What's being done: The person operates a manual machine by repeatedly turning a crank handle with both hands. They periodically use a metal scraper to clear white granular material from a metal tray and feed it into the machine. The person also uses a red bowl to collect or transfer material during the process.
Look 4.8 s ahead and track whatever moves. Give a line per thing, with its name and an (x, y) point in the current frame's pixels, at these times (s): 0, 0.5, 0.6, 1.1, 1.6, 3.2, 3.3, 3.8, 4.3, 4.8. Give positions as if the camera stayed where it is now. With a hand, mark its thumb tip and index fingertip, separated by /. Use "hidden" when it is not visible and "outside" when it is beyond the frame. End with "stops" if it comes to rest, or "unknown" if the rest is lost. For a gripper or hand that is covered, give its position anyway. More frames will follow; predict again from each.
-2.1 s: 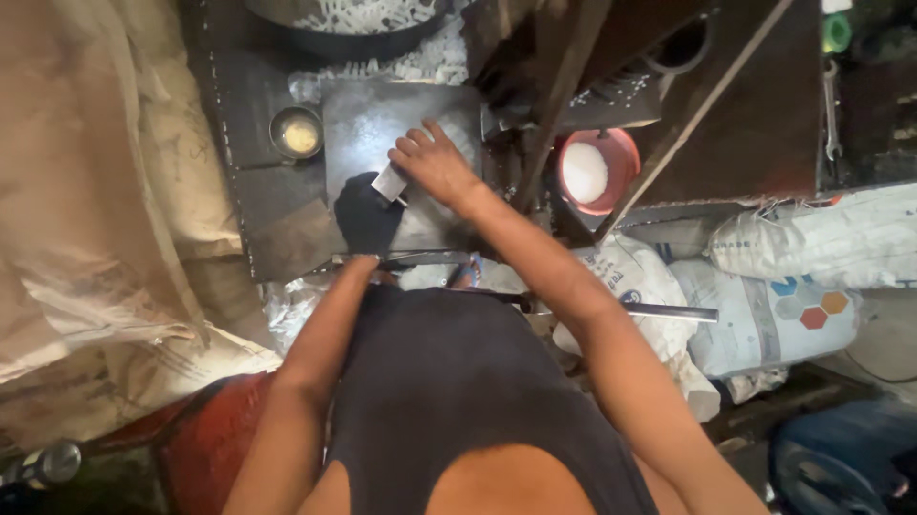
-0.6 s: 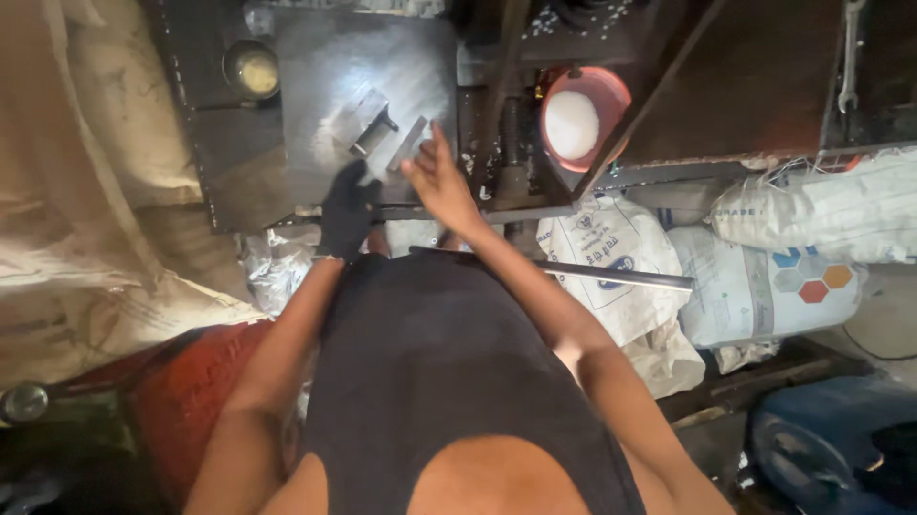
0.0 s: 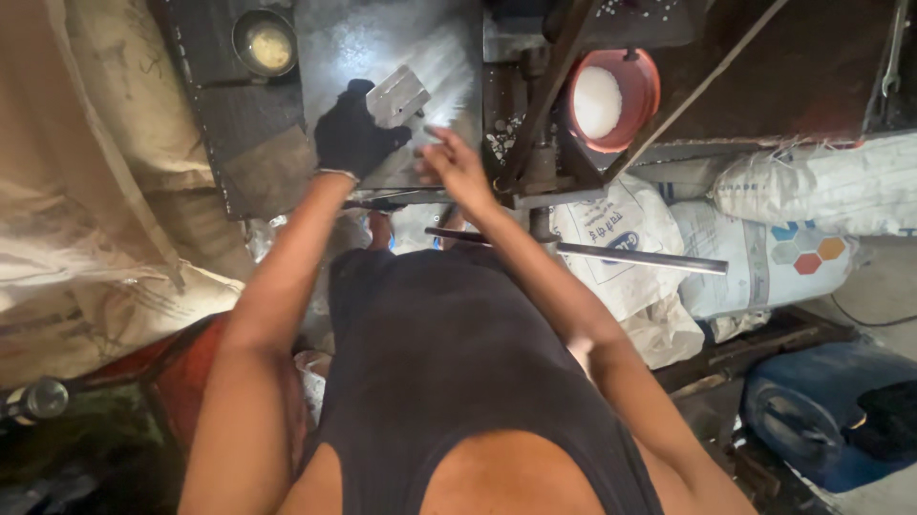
metal mold half with guide pins: (393, 93) (469, 37) (488, 19) (504, 22) (519, 24) hidden hidden (499, 73) stops
flat metal mold half: (405, 107) (478, 53) (495, 35) hidden hidden hidden hidden hidden hidden hidden
long steel crank handle: (542, 246) (542, 246) (542, 246) (542, 246) (542, 246) (538, 247) (537, 241) (564, 273) stops
left hand: (407, 132)/(373, 90) (471, 77)/(454, 28) (488, 60)/(472, 6) (524, 45)/(510, 18) (494, 51)/(499, 47) (444, 259)/(444, 251) (444, 259)/(436, 251) (502, 139)/(509, 133) (495, 166)/(504, 160) (508, 167)/(510, 171)
right hand: (427, 146)/(429, 125) (574, 135)/(578, 128) (573, 135)/(578, 130) (575, 141)/(577, 139) (584, 140)/(587, 140) (721, 197)/(686, 228) (717, 195)/(681, 226) (797, 193)/(787, 191) outside outside

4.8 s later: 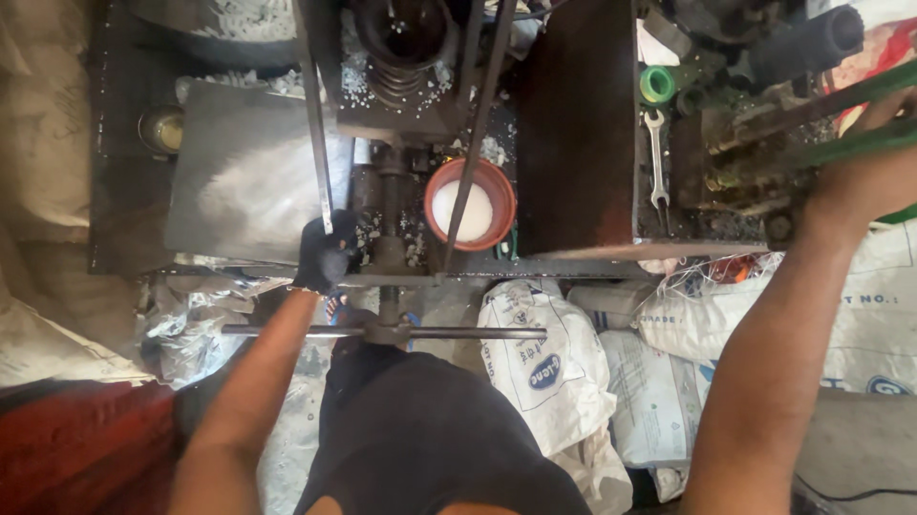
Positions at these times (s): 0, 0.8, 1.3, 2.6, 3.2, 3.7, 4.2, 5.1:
metal mold half with guide pins: (362, 150) (362, 150) (362, 150) (362, 150) (362, 150) (362, 150) (362, 150) (338, 137)
long steel crank handle: (387, 332) (387, 332) (387, 332) (381, 325) (396, 329) (413, 326) (411, 316) (397, 321)
green machine lever: (860, 146) (841, 158) (842, 159) (784, 125) hidden hidden hidden hidden
left hand: (350, 221)/(356, 226) (353, 213)/(359, 219) (355, 218)/(360, 219) (282, 335)/(270, 324) (267, 333)/(256, 317) (302, 310)/(296, 304) (293, 220)/(303, 218) (382, 151)/(370, 138)
right hand: (901, 93)/(885, 103) (875, 127)/(861, 133) (867, 127)/(865, 134) (855, 228)/(845, 220) (560, 304)/(546, 316) (580, 322)/(549, 333) (219, 289)/(228, 283) (446, 150)/(437, 151)

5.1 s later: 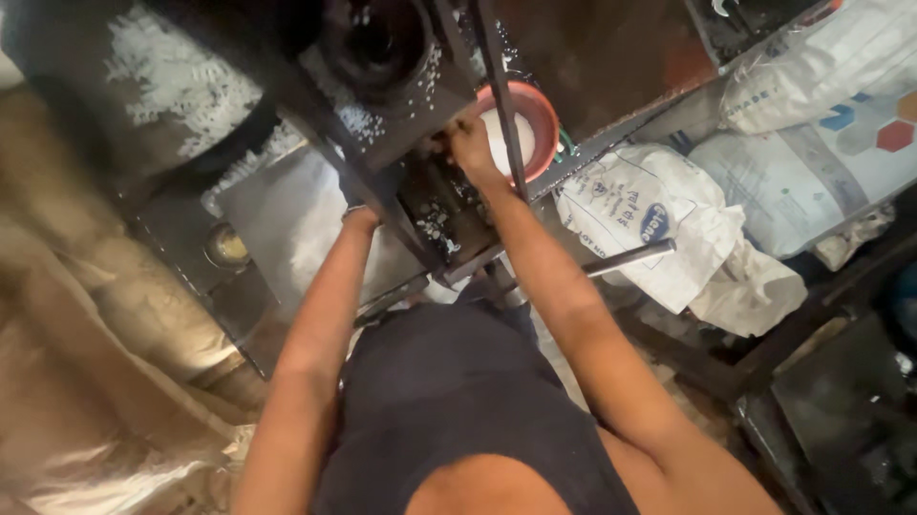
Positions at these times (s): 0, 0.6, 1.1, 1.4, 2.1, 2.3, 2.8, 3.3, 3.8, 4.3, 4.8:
metal mold half with guide pins: (352, 173) (340, 181) (301, 243) (298, 245) (293, 250) (295, 246) (295, 246) (295, 246) (295, 246) (295, 246) (299, 236)
flat metal mold half: hidden hidden (316, 252) (309, 255) (296, 257) (303, 260) (329, 265) (329, 231) (359, 172) hidden hidden
left hand: (396, 161)/(379, 156) (367, 189)/(327, 170) (319, 267)/(278, 251) (318, 266)/(274, 250) (304, 265)/(273, 261) (266, 285)/(274, 277) (315, 326)/(307, 308) (347, 246)/(331, 222) (361, 179)/(355, 163) (368, 161)/(357, 143) (324, 260)/(279, 206)
right hand: (448, 119)/(441, 126) (442, 128)/(443, 129) (415, 122)/(411, 114) (421, 151)/(422, 127) (436, 196)/(433, 197) (345, 279)/(346, 243) (325, 289)/(334, 225) (397, 244)/(396, 237) (440, 199)/(444, 194) stops

